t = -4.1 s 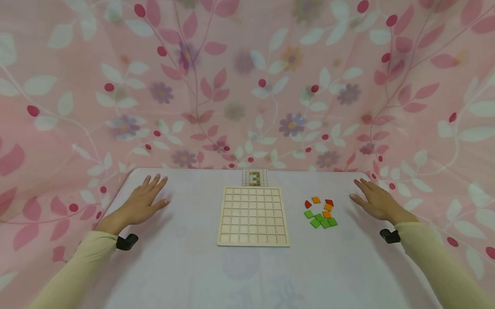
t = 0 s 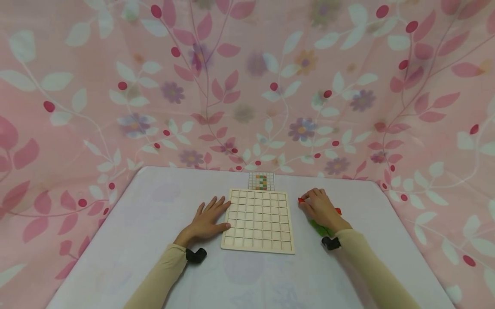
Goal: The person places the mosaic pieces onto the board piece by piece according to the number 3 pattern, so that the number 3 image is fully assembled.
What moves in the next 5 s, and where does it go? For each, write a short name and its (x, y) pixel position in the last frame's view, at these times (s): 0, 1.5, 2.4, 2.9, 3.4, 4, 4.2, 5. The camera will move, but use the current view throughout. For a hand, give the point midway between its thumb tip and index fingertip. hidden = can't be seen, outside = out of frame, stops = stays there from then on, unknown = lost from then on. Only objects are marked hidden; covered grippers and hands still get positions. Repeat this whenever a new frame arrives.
red mosaic tile: (301, 201) (271, 201) (267, 202) stops
right hand: (301, 203) (269, 203) stops

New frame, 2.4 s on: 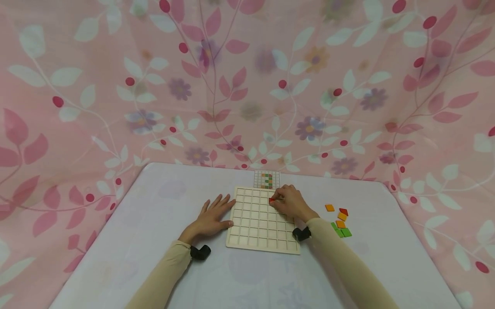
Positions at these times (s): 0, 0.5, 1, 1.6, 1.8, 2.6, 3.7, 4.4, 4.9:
right hand: (270, 203) (270, 203) (270, 203) (270, 204) (270, 204) (272, 203) (320, 204) (333, 214) (325, 217)

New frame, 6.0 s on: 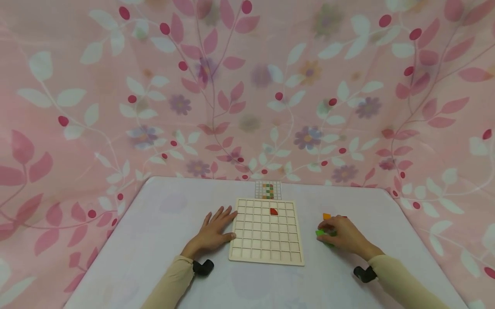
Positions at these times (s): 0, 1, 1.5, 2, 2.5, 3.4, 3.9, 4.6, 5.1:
green square tile: (320, 233) (317, 232) (309, 224) (297, 215) (285, 211) (277, 208) (269, 208) (264, 211) (264, 210)
right hand: (317, 237) (319, 236) (312, 227) (299, 218) (288, 214) (279, 212) (270, 211) (265, 214) (265, 214)

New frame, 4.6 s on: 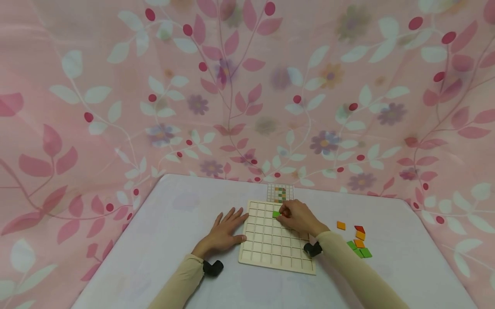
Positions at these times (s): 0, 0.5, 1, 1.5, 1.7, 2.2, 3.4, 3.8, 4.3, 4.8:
right hand: (277, 218) (277, 218) (276, 217) (275, 216) (275, 217) (276, 217) (276, 216) (276, 213) (284, 208) (301, 211)

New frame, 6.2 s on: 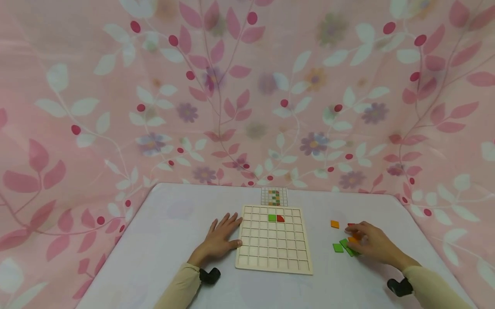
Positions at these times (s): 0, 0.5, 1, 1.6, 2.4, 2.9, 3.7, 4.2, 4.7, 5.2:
orange square tile: (353, 240) (354, 242) (353, 246) (352, 247) (352, 249) (348, 242) (316, 216) (297, 212) (284, 212) (271, 213)
right hand: (345, 241) (350, 248) (352, 250) (353, 251) (354, 255) (352, 246) (319, 219) (301, 215) (286, 214) (273, 215)

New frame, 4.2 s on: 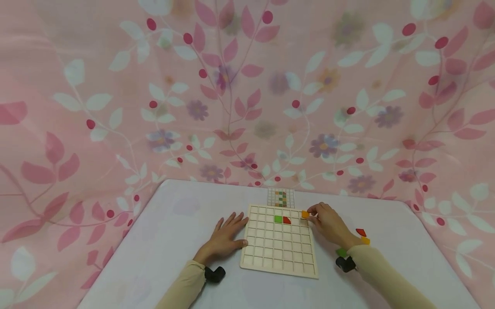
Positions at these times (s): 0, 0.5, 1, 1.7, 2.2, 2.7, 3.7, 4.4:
orange square tile: (305, 215) (290, 213) (278, 214) (271, 216) stops
right hand: (308, 217) (293, 216) (280, 216) (271, 219) stops

